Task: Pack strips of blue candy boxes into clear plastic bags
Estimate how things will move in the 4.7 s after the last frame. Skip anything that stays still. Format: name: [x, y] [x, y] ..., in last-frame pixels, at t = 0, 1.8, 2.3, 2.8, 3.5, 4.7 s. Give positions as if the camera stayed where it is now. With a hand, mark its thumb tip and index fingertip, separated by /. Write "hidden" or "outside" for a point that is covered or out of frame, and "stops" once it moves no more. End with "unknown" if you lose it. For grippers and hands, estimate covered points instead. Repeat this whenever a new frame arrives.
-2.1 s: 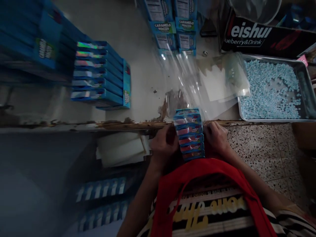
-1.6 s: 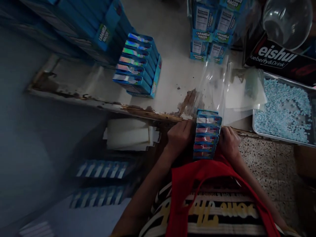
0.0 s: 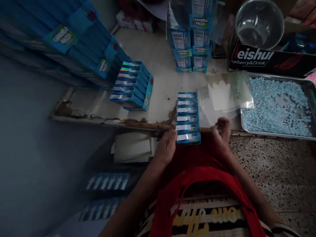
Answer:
strip of blue candy boxes: hidden [184, 121] [184, 121] [186, 124] [190, 126] [191, 129]
clear plastic bag: hidden [187, 102] [186, 103] [187, 100] [190, 112] [191, 124]
right hand: [215, 125]/[219, 119] [202, 121]/[199, 119] [199, 118]/[199, 113] [201, 119]/[202, 126] [205, 138]/[205, 145] [204, 154]/[203, 147]

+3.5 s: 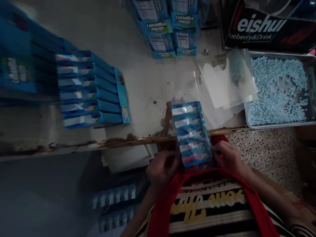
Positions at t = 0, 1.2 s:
clear plastic bag: [189, 118] [193, 132]
left hand: [176, 156]/[176, 156] [183, 173]/[178, 159]
right hand: [212, 149]/[214, 155] [214, 165]/[213, 159]

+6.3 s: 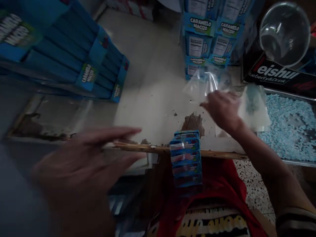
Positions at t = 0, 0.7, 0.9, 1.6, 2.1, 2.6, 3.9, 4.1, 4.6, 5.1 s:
strip of blue candy boxes: [186, 161] [186, 161] [186, 161] [186, 164] [189, 160] [190, 160] [188, 161] [194, 163] [203, 167] [200, 164]
clear plastic bag: [207, 84] [186, 112] [183, 121] [182, 121] [183, 118] [182, 116] [181, 127] [187, 122] [205, 129] [203, 162]
left hand: [148, 136]/[142, 118] [170, 123]/[172, 126] [172, 130]/[174, 129] [164, 143]/[168, 146] [171, 139]/[169, 136] unknown
right hand: [204, 99]/[210, 104] [199, 127]/[200, 130] [203, 129]/[201, 132] [201, 140]/[200, 145] [203, 139]/[202, 141] [203, 141]/[198, 143] [205, 151]/[199, 154] [212, 159]/[208, 166] [225, 169]/[224, 176] [226, 206]/[226, 207]

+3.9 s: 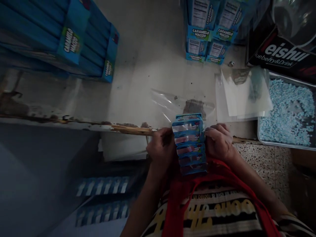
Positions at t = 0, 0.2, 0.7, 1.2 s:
strip of blue candy boxes: [190, 144] [196, 146] [204, 150] [202, 147]
clear plastic bag: [184, 110] [189, 104] [208, 114] [206, 144]
left hand: [174, 134]/[170, 131] [181, 136]/[181, 132] [193, 150]/[190, 145] unknown
right hand: [208, 133]/[203, 136] [215, 141]/[211, 147] [226, 151]/[225, 157] [227, 182]/[226, 183]

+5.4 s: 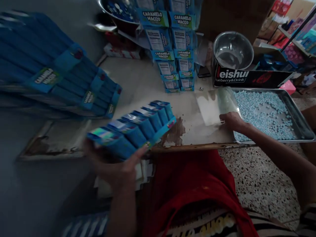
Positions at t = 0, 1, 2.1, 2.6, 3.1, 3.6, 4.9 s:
strip of blue candy boxes: [133, 130] [167, 158] [166, 159] [166, 159] [165, 156] [168, 152] [170, 154]
clear plastic bag: [217, 109] [179, 108] [168, 117] [164, 121] [153, 113] [152, 104] [151, 105]
left hand: [146, 145]/[91, 134] [158, 192]/[165, 166] [155, 125]/[157, 128] [147, 127]/[150, 131] [137, 133]/[140, 134] [143, 131]/[146, 132] [149, 138]/[149, 136]
right hand: [221, 126]/[223, 123] [178, 117]/[181, 119] [177, 124]/[180, 126] [176, 129]/[177, 130] [171, 128]/[170, 132] [174, 128]/[174, 134] [176, 134]/[171, 133]

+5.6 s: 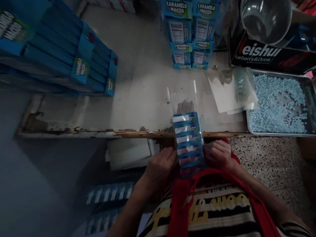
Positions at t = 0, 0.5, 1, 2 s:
strip of blue candy boxes: [188, 144] [190, 135] [188, 124] [187, 121]
clear plastic bag: [185, 118] [192, 136] [189, 125] [187, 121]
left hand: [177, 156]/[175, 159] [191, 166]/[179, 144] [186, 149]/[186, 146] [185, 123]/[185, 114]
right hand: [205, 151]/[207, 156] [203, 163]/[203, 141] [201, 146]/[198, 137] unknown

